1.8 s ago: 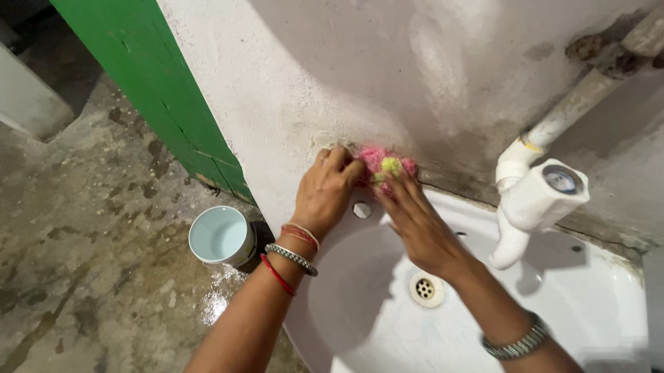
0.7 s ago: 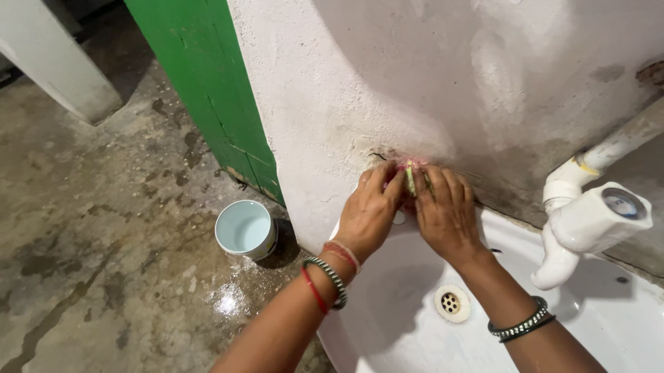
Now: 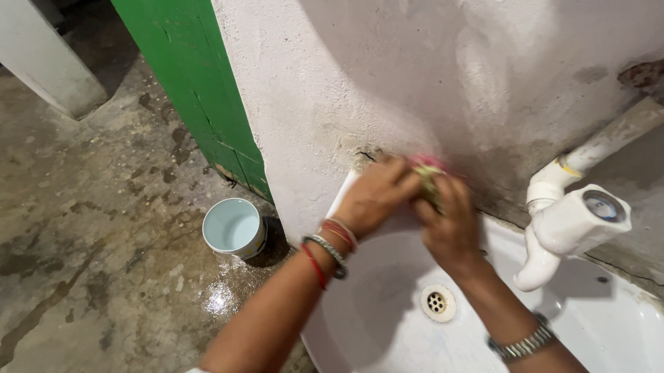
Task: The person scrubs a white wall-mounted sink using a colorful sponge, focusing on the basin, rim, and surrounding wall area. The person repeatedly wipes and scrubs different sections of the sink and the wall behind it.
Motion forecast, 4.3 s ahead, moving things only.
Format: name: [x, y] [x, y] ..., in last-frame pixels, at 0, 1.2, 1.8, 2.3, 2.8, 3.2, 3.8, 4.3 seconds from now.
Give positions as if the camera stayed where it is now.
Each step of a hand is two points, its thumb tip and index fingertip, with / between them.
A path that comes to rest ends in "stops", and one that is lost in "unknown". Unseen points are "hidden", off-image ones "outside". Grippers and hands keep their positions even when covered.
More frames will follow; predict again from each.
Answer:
pink and yellow-green scrubbing sponge: [427, 178] [473, 192] [486, 201] [565, 247] [623, 274] [567, 245] [622, 303] [628, 306]
left hand: [411, 194]/[416, 181] [452, 194]/[451, 195] [480, 231]/[487, 216] [531, 254]/[533, 245] [593, 283]/[599, 267] [547, 257]/[548, 253] [603, 315]/[607, 304] [592, 313]/[605, 302]
right hand: [424, 201]/[416, 192] [476, 218]/[465, 198] [509, 243]/[497, 229] [556, 276]/[554, 262] [629, 302]/[614, 274] [580, 269]/[559, 255] [625, 317]/[613, 294] [620, 321]/[625, 289]

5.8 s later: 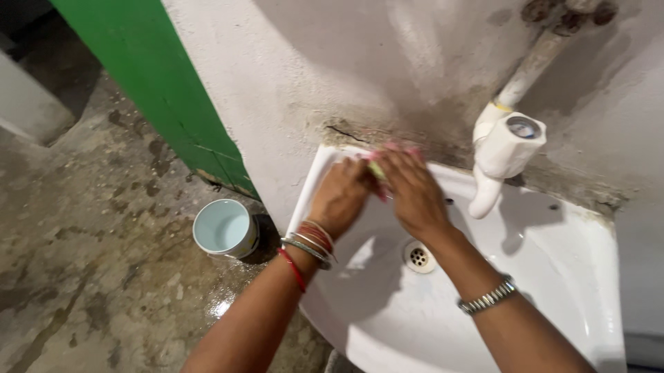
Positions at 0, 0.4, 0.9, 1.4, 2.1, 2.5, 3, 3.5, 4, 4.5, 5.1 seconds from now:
pink and yellow-green scrubbing sponge: [382, 169] [331, 204] [318, 216] [324, 203] [287, 221] [303, 188] [310, 172] [359, 145] [386, 151] [387, 150] [511, 178]
left hand: [368, 192]/[373, 194] [322, 234]/[322, 219] [310, 243]/[301, 210] [315, 228]/[312, 200] [293, 223]/[306, 230] [301, 180]/[311, 168] [307, 178]/[303, 163] [354, 176]/[357, 132] [375, 175]/[381, 135] [397, 194]/[378, 136] [504, 234]/[510, 175]
right hand: [393, 174]/[379, 153] [340, 213]/[324, 192] [319, 225]/[317, 198] [331, 213]/[321, 189] [279, 208]/[280, 205] [291, 173]/[301, 176] [312, 171]/[306, 157] [368, 173]/[366, 140] [385, 170]/[388, 135] [393, 172]/[389, 138] [516, 208]/[520, 179]

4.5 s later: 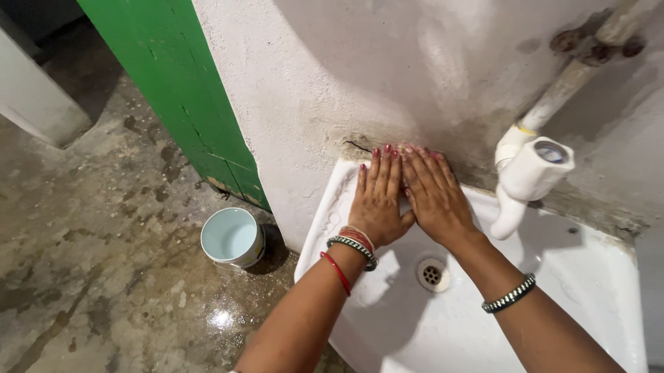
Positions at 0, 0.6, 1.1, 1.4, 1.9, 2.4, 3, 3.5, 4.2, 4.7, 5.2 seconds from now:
pink and yellow-green scrubbing sponge: [403, 168] [525, 199] [600, 333] [594, 254] [615, 347] [612, 302] [619, 285] hidden hidden [613, 269] [603, 295]
left hand: [412, 211]/[395, 153] [518, 255]/[525, 196] [578, 362]/[586, 316] [575, 273]/[583, 236] outside/[601, 328] [581, 320]/[591, 290] [613, 303]/[640, 287] [636, 286]/[623, 267] [643, 287]/[648, 263] [600, 291]/[616, 259] [589, 310]/[591, 293]
right hand: [408, 189]/[406, 156] [530, 229]/[534, 200] [606, 364]/[608, 320] [602, 278]/[602, 244] outside/[621, 338] [613, 332]/[617, 290] [614, 315]/[622, 281] [630, 276]/[601, 254] [633, 281]/[622, 255] [603, 291]/[607, 265] [610, 314]/[604, 284]

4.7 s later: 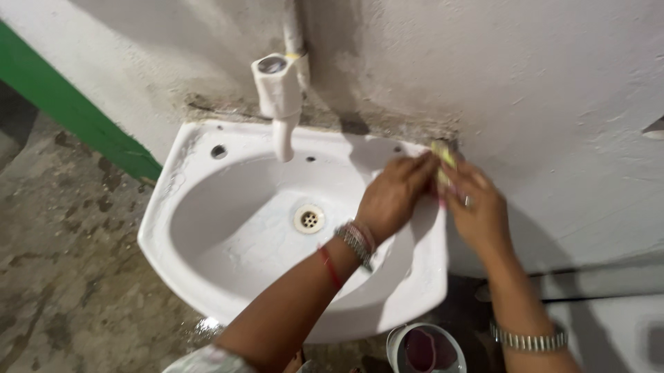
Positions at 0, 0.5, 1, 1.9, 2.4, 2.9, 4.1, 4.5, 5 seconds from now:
pink and yellow-green scrubbing sponge: [442, 168] [432, 192] [358, 281] [360, 291] [326, 290] [413, 278] [225, 248] [223, 232] [235, 130]
left hand: [427, 188]/[434, 155] [420, 208]/[423, 192] [349, 282]/[353, 266] [339, 310]/[349, 273] [286, 301]/[317, 269] [394, 303]/[402, 262] [222, 250]/[227, 217] [207, 248]/[208, 207] [238, 149]/[226, 114]
right hand: [444, 192]/[445, 167] [442, 209]/[433, 182] [367, 285]/[368, 258] [357, 314]/[360, 287] [329, 304]/[327, 278] [418, 303]/[416, 277] [233, 251]/[230, 229] [234, 249]/[233, 226] [244, 144]/[233, 124]

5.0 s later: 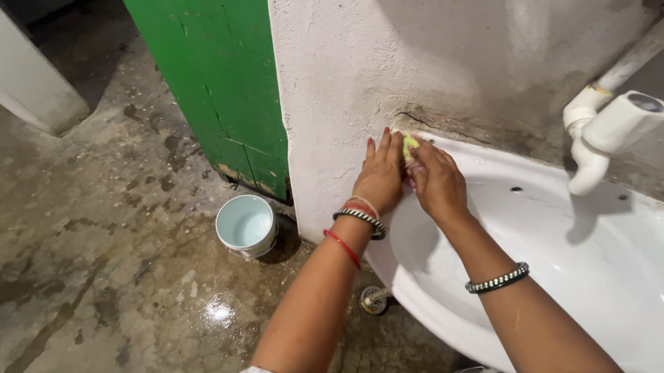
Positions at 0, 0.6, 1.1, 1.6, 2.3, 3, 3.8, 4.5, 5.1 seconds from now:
pink and yellow-green scrubbing sponge: [409, 153] [380, 153] [363, 216] [371, 188] [394, 296] [533, 364] [379, 279] [385, 279] [467, 338]
left hand: [402, 172]/[399, 134] [389, 164]/[364, 136] [365, 212]/[371, 208] [370, 187]/[374, 180] [344, 266]/[391, 256] [469, 334]/[463, 312] [369, 297]/[361, 274] [372, 292]/[382, 252] [449, 347]/[467, 301]
right hand: [418, 169]/[414, 147] [385, 144]/[383, 135] [360, 196]/[372, 205] [363, 169]/[370, 170] [360, 286]/[367, 271] outside [379, 297]/[396, 261] [399, 290]/[400, 258] [468, 340]/[477, 313]

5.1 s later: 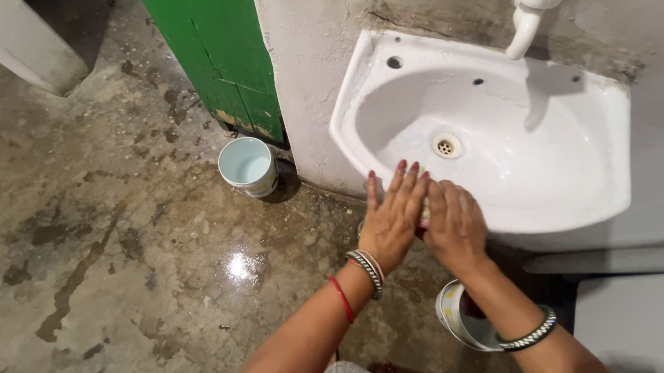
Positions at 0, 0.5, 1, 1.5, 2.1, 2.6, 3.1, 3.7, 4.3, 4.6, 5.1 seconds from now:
pink and yellow-green scrubbing sponge: [424, 205] [368, 157] [403, 188] [379, 153] [372, 148] [500, 206] [571, 189] [593, 140] [598, 122] [598, 88] [587, 139]
left hand: [411, 218]/[423, 170] [358, 171]/[364, 125] [367, 200]/[385, 167] [368, 171]/[364, 149] [352, 160]/[356, 140] [468, 224]/[473, 187] [544, 218]/[535, 183] [584, 177]/[562, 150] [606, 147]/[590, 123] [604, 113]/[587, 92] [593, 177]/[595, 159]
right hand: [428, 211]/[432, 179] [366, 172]/[377, 134] [402, 209]/[402, 176] [373, 168]/[376, 140] [369, 169]/[368, 139] [500, 226]/[491, 198] [573, 201]/[554, 185] [591, 153]/[580, 144] [598, 140]/[585, 124] [597, 104]/[596, 90] [572, 166]/[586, 154]

